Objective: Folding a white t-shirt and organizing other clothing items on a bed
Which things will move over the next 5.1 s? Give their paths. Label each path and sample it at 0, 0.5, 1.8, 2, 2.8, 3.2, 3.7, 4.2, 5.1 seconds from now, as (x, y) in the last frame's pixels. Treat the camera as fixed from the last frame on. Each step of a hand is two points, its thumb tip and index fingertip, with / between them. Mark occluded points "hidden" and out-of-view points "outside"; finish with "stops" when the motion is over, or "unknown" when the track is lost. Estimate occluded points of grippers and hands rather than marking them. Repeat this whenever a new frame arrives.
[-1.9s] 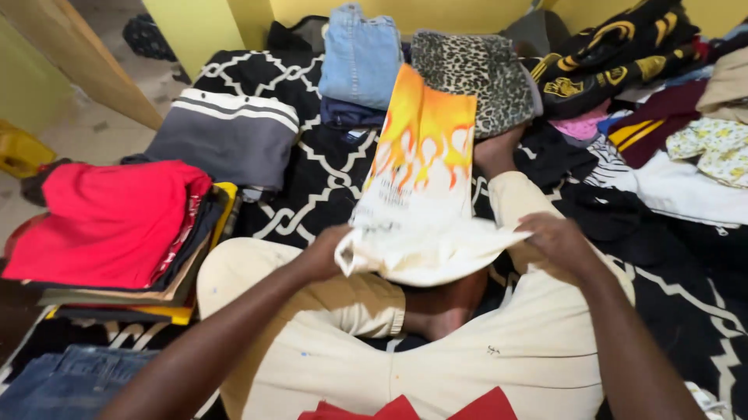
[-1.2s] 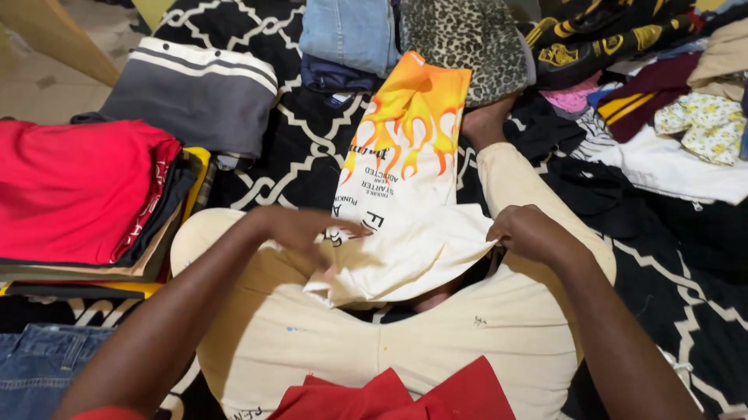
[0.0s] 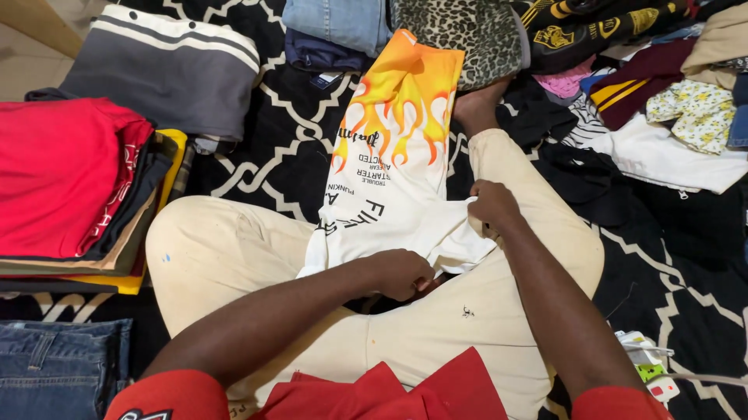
left hand: (412, 289)/(417, 290) (418, 271)/(422, 274) (367, 249)/(372, 243) (369, 231)/(385, 205) (357, 225)/(369, 231) (392, 222)/(402, 201) (392, 235)/(399, 205) (390, 236)/(398, 207) (375, 226)/(381, 187)
right hand: (471, 207)/(471, 196) (443, 215)/(475, 202) (422, 217)/(417, 194) (410, 249)/(409, 214) (420, 232)/(413, 225) (421, 203)/(416, 191) (418, 197)/(427, 194) (437, 157)/(444, 159) (426, 198)/(426, 192)

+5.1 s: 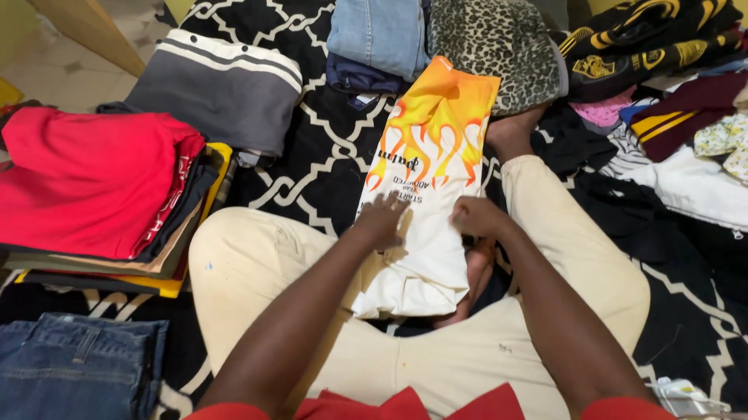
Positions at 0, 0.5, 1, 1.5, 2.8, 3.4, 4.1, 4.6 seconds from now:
white t-shirt with orange flame print: (428, 187) (425, 185) (432, 185) (430, 188) (439, 177) stops
left hand: (402, 243)/(410, 204) (373, 252)/(369, 216) (377, 276)/(369, 237) (370, 280)/(370, 247) (384, 134)/(391, 131) (390, 199)/(371, 189) (389, 204)/(378, 195) (392, 218)/(378, 207)
right hand: (455, 218)/(455, 212) (413, 324)/(413, 259) (433, 290)/(415, 270) (447, 287)/(428, 269) (464, 198)/(460, 180) (469, 202)/(482, 189) (468, 195)/(474, 183) (468, 190)/(477, 183)

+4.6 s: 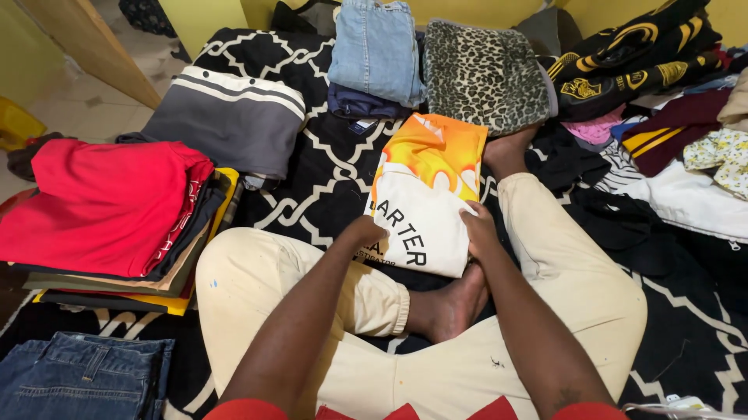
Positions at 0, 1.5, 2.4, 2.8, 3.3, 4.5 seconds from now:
white t-shirt with orange flame print: (428, 195) (428, 198) (427, 194) (426, 192) (429, 186) (426, 212)
left hand: (388, 237)/(375, 227) (383, 232)/(373, 229) (380, 231)/(376, 226) (377, 230)/(375, 222) (403, 247)/(397, 212) (383, 235)/(392, 217)
right hand: (461, 209)/(470, 203) (465, 220)/(488, 213) (404, 268)/(399, 227) (442, 261)/(419, 229) (451, 254)/(436, 236) (472, 248)/(452, 231)

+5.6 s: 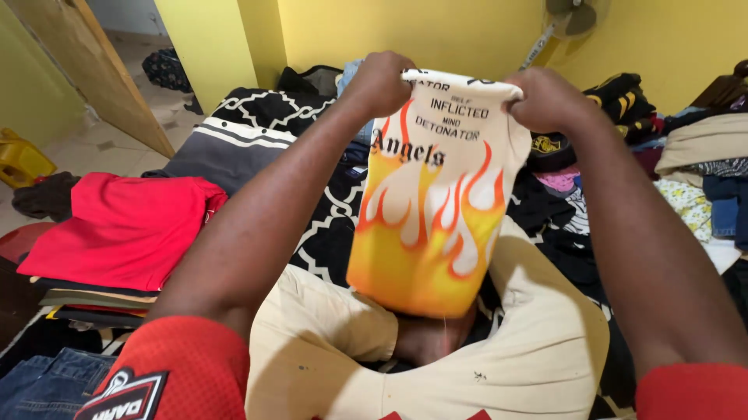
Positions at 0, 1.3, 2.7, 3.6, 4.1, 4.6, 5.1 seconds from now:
white t-shirt with orange flame print: (435, 192) (410, 263) (416, 245) stops
left hand: (406, 81)/(420, 76) (361, 313)/(371, 299) (385, 246)/(376, 247) (379, 248)/(373, 246) stops
right hand: (513, 106)/(496, 107) (446, 331)/(427, 321) (451, 241)/(469, 234) (469, 239)/(461, 234) (462, 231)/(459, 235) (459, 236)/(462, 230) (465, 231)/(468, 225)

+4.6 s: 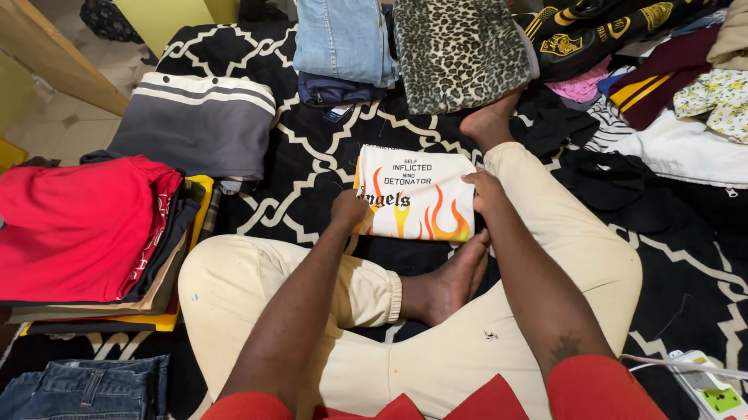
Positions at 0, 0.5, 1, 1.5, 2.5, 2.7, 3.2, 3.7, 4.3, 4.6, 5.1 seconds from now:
left hand: (367, 204)/(364, 199) (365, 203)/(364, 198) (367, 202)/(361, 196) (368, 201)/(360, 196) (363, 204)/(363, 205) (363, 203)/(363, 205) (371, 187)/(366, 189) (367, 151)/(362, 144) (368, 183)/(362, 184) (355, 186)/(357, 182) (364, 192)/(348, 192)
right hand: (460, 175)/(463, 167) (467, 168)/(470, 159) (458, 166)/(465, 157) (467, 163)/(471, 156) (467, 168)/(470, 160) (471, 170)/(473, 158) (476, 162)/(482, 158) (464, 163)/(469, 155) (454, 188)/(461, 184) (463, 190)/(468, 185) (448, 183)/(477, 182)

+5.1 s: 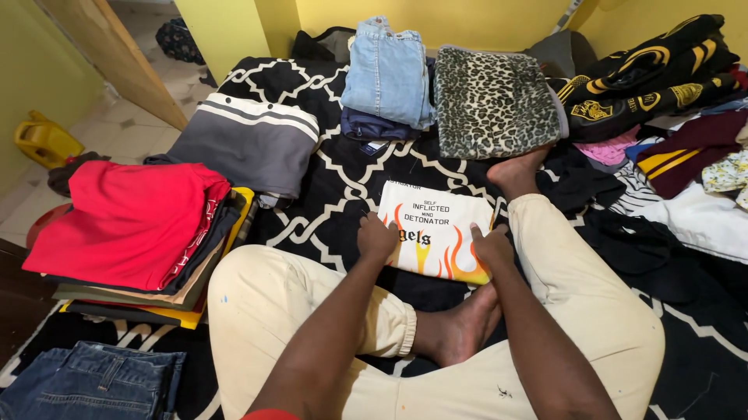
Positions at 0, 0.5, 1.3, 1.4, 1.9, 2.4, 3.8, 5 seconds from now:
white t-shirt with orange flame print: (435, 232) (436, 234) (440, 225) (434, 217) (284, 218) (99, 212) (151, 206) (190, 198)
left hand: (392, 222)/(376, 220) (395, 223)/(389, 232) (400, 218)/(392, 184) (390, 208)/(386, 166) (210, 221)/(216, 171) (33, 195)/(12, 152) (212, 195)/(198, 166) (436, 305)/(437, 287)
right hand: (475, 225)/(502, 228) (463, 238)/(466, 241) (471, 227)/(471, 210) (468, 223)/(468, 204) (341, 215)/(342, 187) (149, 206)/(169, 178) (397, 286)/(386, 277) (564, 192)/(568, 192)

